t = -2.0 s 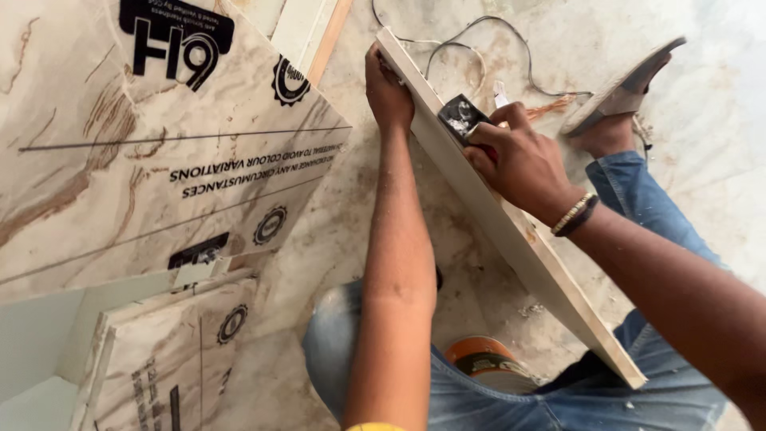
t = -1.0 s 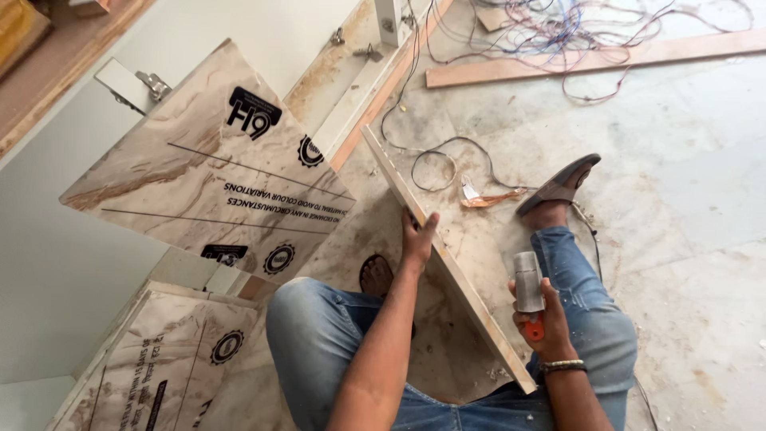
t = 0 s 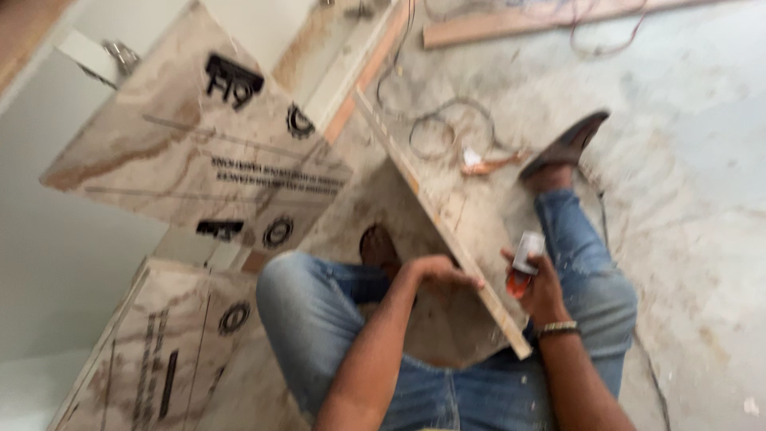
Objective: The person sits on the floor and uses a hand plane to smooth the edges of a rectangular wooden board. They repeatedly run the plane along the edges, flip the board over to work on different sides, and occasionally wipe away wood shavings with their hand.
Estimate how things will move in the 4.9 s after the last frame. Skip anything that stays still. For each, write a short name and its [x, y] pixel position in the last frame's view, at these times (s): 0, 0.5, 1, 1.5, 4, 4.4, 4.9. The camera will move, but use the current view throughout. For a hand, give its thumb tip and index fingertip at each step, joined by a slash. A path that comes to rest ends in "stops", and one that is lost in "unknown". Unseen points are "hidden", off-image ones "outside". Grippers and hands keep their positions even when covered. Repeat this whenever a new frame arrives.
rectangular white laminated wooden board: [438, 225] [446, 238] [457, 246] [459, 250] hidden hidden hidden
small metal hand plane with red handle: [524, 263] [531, 272] [533, 265] [535, 266] [532, 341] [504, 286] [503, 285]
left hand: [478, 288]/[466, 282] [500, 310]/[482, 311] [530, 351]/[517, 321] [521, 368]/[519, 345] unknown
right hand: [532, 257]/[518, 247] [539, 267]/[524, 258] [542, 261]/[528, 253] [542, 261]/[530, 253] [526, 363]/[528, 342] [503, 313]/[506, 296] [504, 314]/[507, 297]

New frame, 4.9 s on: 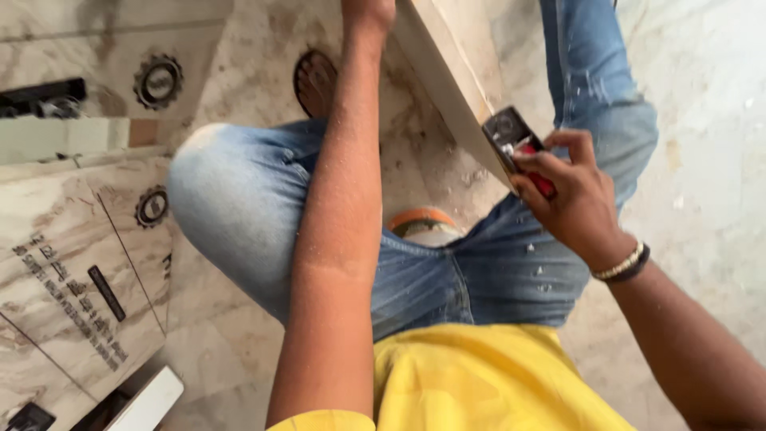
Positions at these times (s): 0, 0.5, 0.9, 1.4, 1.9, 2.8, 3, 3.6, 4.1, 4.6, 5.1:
rectangular white laminated wooden board: hidden hidden [464, 95] [441, 75] [402, 47] [385, 15] [387, 14] [388, 14] [406, 46] [408, 58] [404, 14]
small metal hand plane with red handle: [519, 150] [478, 55] [536, 192] [521, 171] [480, 55] [524, 109] [526, 113] [557, 124] [519, 133] [480, 138] [501, 144]
right hand: [519, 189]/[524, 166] [476, 111]/[487, 90] [521, 212]/[530, 189] [507, 194]/[515, 171] [486, 54]/[488, 49] [542, 107]/[529, 114] [545, 111]/[532, 117] [576, 125]/[563, 123] [536, 139]/[524, 133] [481, 151]/[487, 133] [498, 166]/[503, 145]

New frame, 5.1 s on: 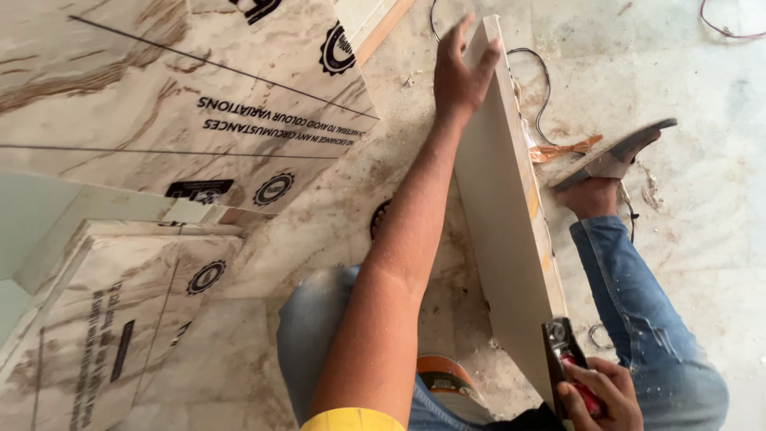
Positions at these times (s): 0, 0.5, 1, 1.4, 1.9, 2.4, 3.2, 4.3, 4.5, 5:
rectangular white laminated wooden board: [509, 221] [493, 198] [502, 195] [494, 201] [467, 236] [468, 204] [468, 180] [474, 197] [477, 199] [470, 195]
small metal hand plane with red handle: [569, 363] [531, 159] [512, 118] outside [574, 273] [524, 261] [513, 248] [538, 290] stops
left hand: [499, 44]/[472, 17] [439, 8]/[459, 4] [440, 9]/[465, 25] [432, 19]/[455, 30] [418, 84]/[407, 74] [482, 161]/[455, 139] [480, 167]/[451, 143] [496, 212]/[471, 190] [503, 238]/[472, 228] [515, 284]/[480, 271]
right hand: [562, 384]/[570, 364] [526, 190]/[533, 171] [503, 140]/[512, 122] outside [584, 248]/[567, 263] [505, 258]/[513, 257] [497, 258]/[505, 249] [506, 321]/[491, 280] [512, 325]/[499, 281] [516, 315]/[498, 277]

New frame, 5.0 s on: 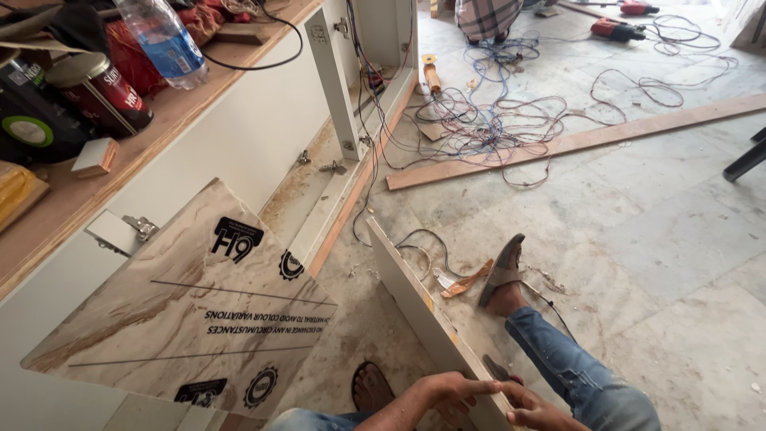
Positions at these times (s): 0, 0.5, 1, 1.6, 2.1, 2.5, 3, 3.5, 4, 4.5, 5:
rectangular white laminated wooden board: [431, 329] [477, 342] [532, 420] outside [486, 385] [439, 326] [440, 341] [418, 312] [393, 314] [404, 311] [463, 377]
left hand: [495, 383]/[478, 394] [461, 379]/[441, 357] [430, 401]/[409, 408] [433, 429]/[405, 415] [427, 362]/[411, 317] [510, 417]/[511, 391] [502, 411]/[491, 318] [513, 384]/[441, 293] [462, 333]/[397, 286] [472, 320]/[401, 270] [432, 302]/[384, 252]
right hand: [507, 408]/[490, 389] [554, 412]/[528, 381] outside/[535, 410] outside/[532, 427] outside outside/[549, 425] [510, 396]/[510, 356] [460, 298]/[459, 256] [438, 321]/[430, 280] [466, 411]/[477, 386] outside/[542, 409]

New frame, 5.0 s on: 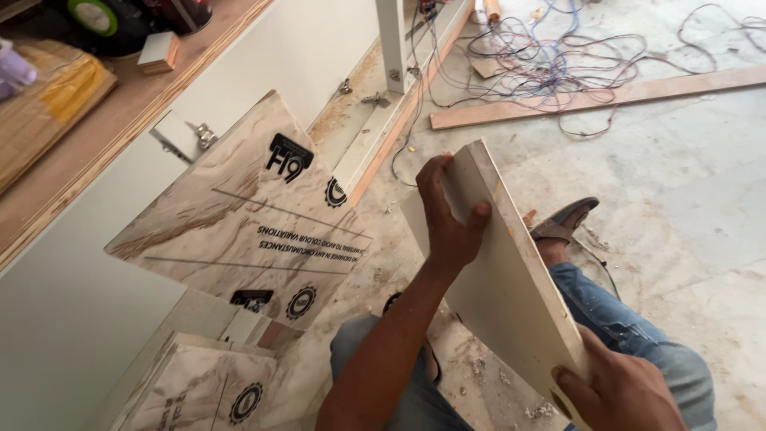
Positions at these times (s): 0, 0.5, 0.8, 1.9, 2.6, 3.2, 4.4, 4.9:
rectangular white laminated wooden board: [503, 281] [500, 280] [492, 268] [464, 259] [455, 262] [456, 241] [487, 284] [509, 319]
small metal hand plane with red handle: [575, 298] [575, 298] [575, 298] [575, 298] [531, 312] [530, 318] [608, 341] [601, 336]
left hand: [490, 204]/[446, 154] [467, 194]/[450, 151] [437, 166]/[429, 137] [401, 128]/[405, 128] [401, 143]/[397, 130] [407, 144]/[404, 130] [424, 157]/[420, 147] [452, 193]/[448, 180]
right hand: [556, 373]/[568, 323] [564, 385]/[576, 329] [541, 357]/[546, 309] [501, 347]/[504, 301] [514, 324]/[524, 300] [536, 330]/[542, 318] [625, 343]/[590, 336] [619, 346]/[581, 336]

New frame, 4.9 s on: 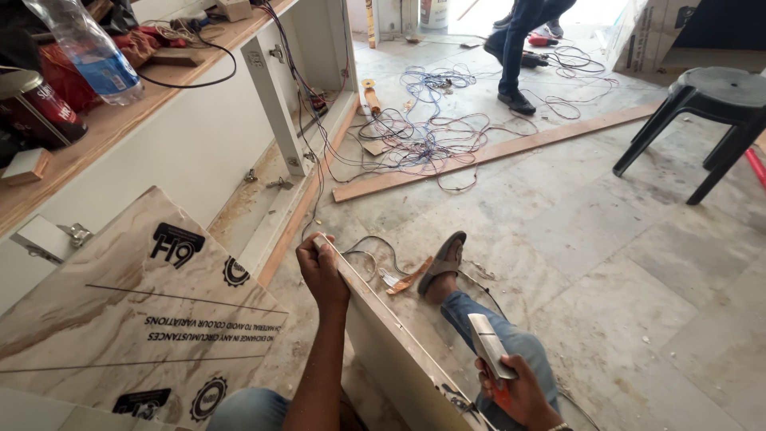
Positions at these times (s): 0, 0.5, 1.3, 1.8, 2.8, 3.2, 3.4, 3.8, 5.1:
rectangular white laminated wooden board: [395, 350] [387, 356] [382, 358] [399, 368] [394, 354] [400, 357] [401, 356] [411, 353] [414, 358]
small metal hand plane with red handle: [491, 351] [510, 360] [511, 364] [542, 360] [521, 353] [522, 356] [525, 358] [554, 336] [548, 323]
left hand: [325, 246]/[320, 236] [317, 256]/[317, 246] [298, 251]/[318, 271] [289, 258]/[316, 273] [300, 255]/[321, 274] [296, 253]/[320, 271] [298, 253]/[321, 271] [294, 253]/[317, 269] [293, 262]/[313, 273]
right hand: [507, 356]/[479, 356] [525, 363]/[498, 367] [531, 364]/[490, 357] [571, 365]/[525, 351] [540, 354]/[502, 355] [540, 358]/[502, 361] [546, 360]/[511, 359] [575, 342]/[538, 334] [570, 332]/[536, 320]

